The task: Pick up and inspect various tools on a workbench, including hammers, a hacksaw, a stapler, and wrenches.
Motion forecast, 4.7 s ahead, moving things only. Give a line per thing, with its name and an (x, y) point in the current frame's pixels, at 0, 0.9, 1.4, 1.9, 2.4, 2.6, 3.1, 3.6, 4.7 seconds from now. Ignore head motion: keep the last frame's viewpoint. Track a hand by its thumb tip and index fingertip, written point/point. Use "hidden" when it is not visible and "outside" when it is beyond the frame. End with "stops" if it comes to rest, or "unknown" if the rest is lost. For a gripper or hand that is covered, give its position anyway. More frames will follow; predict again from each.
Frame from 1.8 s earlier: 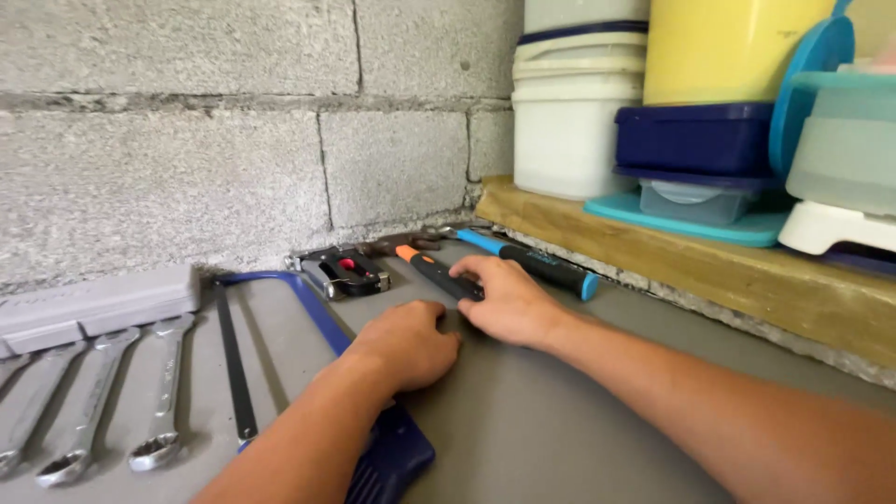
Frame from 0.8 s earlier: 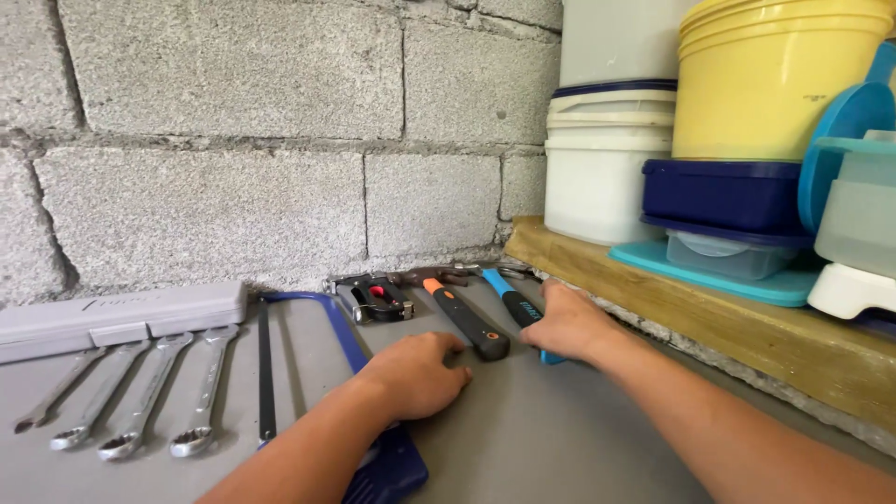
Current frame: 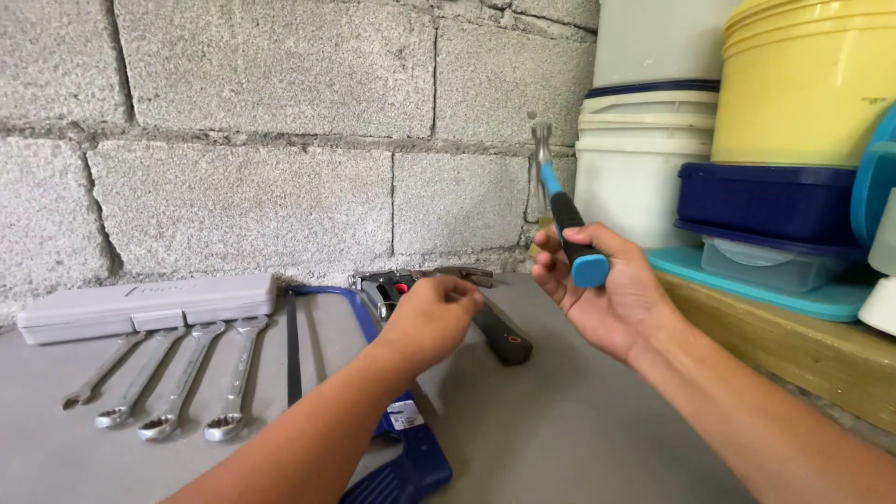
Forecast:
blue and black claw hammer: (561, 204) (400, 258) (468, 269) (470, 284) (485, 303) (481, 314) (488, 316) (497, 220) (505, 270)
left hand: (479, 299)/(471, 298) (352, 155)/(367, 181) (439, 199)/(446, 210) (423, 217)/(439, 239) (422, 226)/(413, 245) (401, 188)/(370, 193) (395, 200)/(375, 259) (358, 241)/(376, 265) (368, 169)/(403, 237)
right hand: (569, 230)/(553, 233) (462, 333)/(409, 317) (484, 240)/(483, 283) (475, 242)/(452, 297) (463, 250)/(449, 294) (451, 267)/(450, 308) (462, 256)/(393, 302) (541, 218)/(477, 215) (502, 246)/(475, 260)

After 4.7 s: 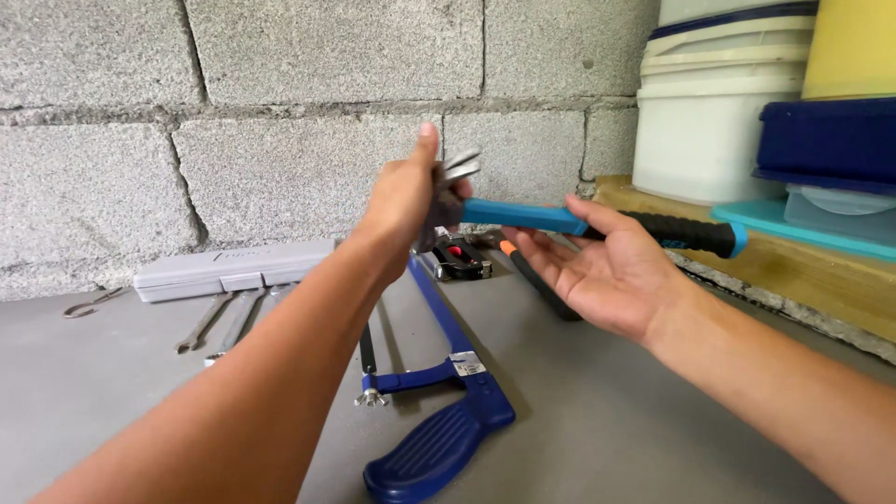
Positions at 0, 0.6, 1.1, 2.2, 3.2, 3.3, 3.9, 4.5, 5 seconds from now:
blue and black claw hammer: (577, 221) (614, 209) (242, 210) outside outside stops
orange and black claw hammer: (526, 269) (526, 269) (526, 269) (526, 269) (526, 269) (526, 269) (526, 269) (533, 268) (539, 255)
left hand: (426, 125)/(463, 196) (426, 140)/(497, 182) (154, 189)/(162, 220) outside outside outside (520, 255)/(512, 248) (537, 284)/(529, 271) (502, 248)/(495, 241)
right hand: (569, 200)/(539, 217) (596, 218)/(588, 184) (433, 200)/(405, 219) outside outside (98, 267)/(101, 289) (527, 237)/(524, 246) (520, 292)/(546, 260) (546, 270)/(555, 272)

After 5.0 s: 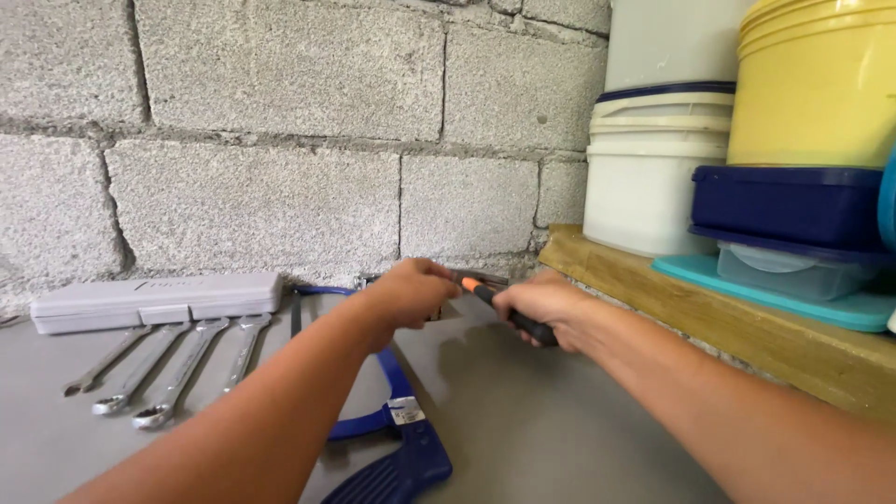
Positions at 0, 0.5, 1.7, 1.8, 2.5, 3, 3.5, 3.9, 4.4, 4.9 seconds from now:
orange and black claw hammer: (493, 298) (437, 204) (445, 232) (445, 245) (464, 241) (461, 237) (435, 247) (463, 244) (461, 259) (451, 252)
left hand: (458, 291)/(453, 284) (348, 171)/(343, 200) (372, 158)/(387, 174) (383, 164)/(398, 182) (447, 159)/(459, 174) (319, 142)/(329, 134) (345, 162)/(353, 200) (368, 194)/(390, 216) (386, 169)/(356, 179) (368, 161)/(403, 205)
right hand: (498, 313)/(506, 315) (459, 213)/(433, 223) (459, 271)/(471, 265) (453, 277)/(467, 264) (452, 265)/(469, 257) (443, 257)/(459, 260) (418, 276)/(435, 278) (463, 271)/(483, 272) (452, 284)/(476, 293) (449, 278)/(468, 278)

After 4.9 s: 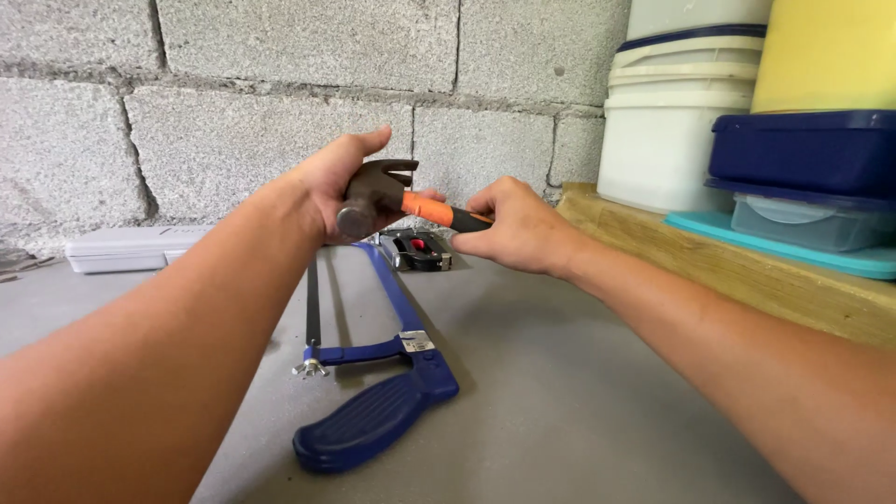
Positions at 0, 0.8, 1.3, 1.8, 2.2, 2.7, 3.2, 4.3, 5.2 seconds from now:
orange and black claw hammer: (465, 220) (484, 215) (505, 212) (460, 210) (447, 220) (412, 185) outside outside outside
left hand: (381, 124)/(416, 171) (424, 138)/(428, 167) (444, 154)/(448, 140) (389, 62)/(396, 60) (428, 121)/(411, 169) (342, 78)/(359, 146) outside/(106, 100) outside outside
right hand: (463, 245)/(482, 245) (474, 238)/(492, 241) (484, 232)/(511, 238) (441, 216)/(471, 236) (435, 187)/(451, 238) (414, 222)/(410, 227) (162, 173)/(147, 204) outside outside

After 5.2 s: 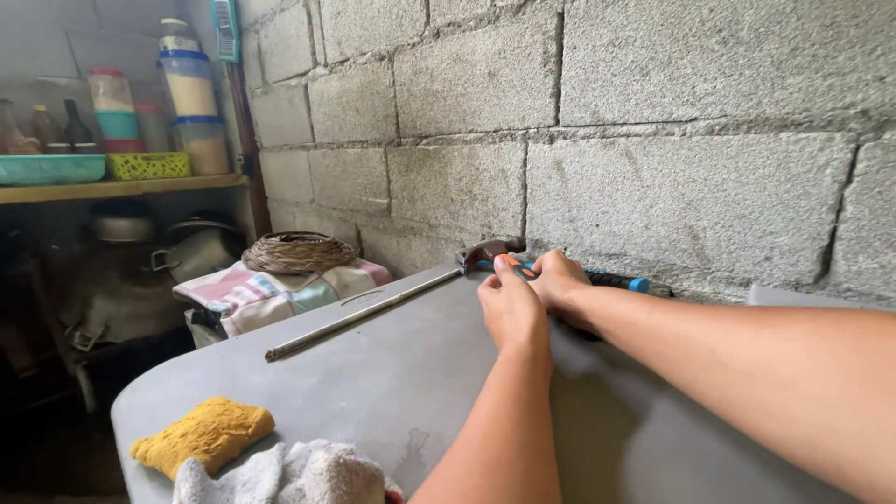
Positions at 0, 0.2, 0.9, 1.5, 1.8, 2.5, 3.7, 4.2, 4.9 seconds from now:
left hand: (500, 258)/(504, 278) (501, 262)/(502, 282) (508, 264)/(513, 284) (652, 292)/(649, 313) outside unknown
right hand: (505, 290)/(539, 275) (499, 277)/(533, 265) (522, 301)/(559, 291) outside outside outside unknown

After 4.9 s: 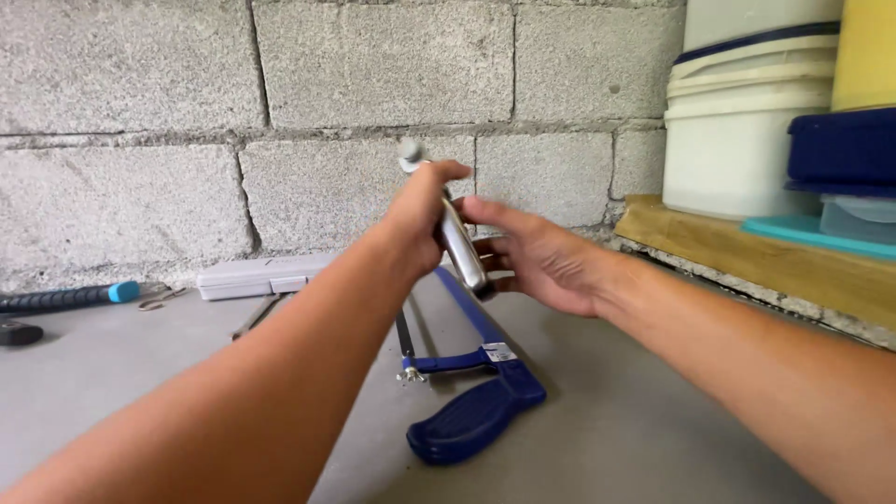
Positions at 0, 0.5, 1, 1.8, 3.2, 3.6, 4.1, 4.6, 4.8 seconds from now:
black and chrome staple gun: (451, 228) (461, 217) (456, 214) (454, 217) (524, 205) (539, 191) (547, 179) (534, 184) (527, 189)
left hand: (459, 168)/(453, 188) (472, 160)/(480, 176) (459, 155)/(473, 178) (433, 120)/(483, 155) (555, 193)/(519, 219) (509, 136)/(526, 191) (467, 149)/(490, 194) (476, 163)/(484, 213) (479, 153)/(502, 211)
right hand: (474, 206)/(451, 227) (445, 239)/(475, 204) (440, 251)/(487, 183) (469, 171)/(435, 207) (498, 215)/(487, 220) (505, 206)/(485, 201) (521, 188)/(497, 192) (515, 201)/(484, 203) (517, 195)/(491, 192)

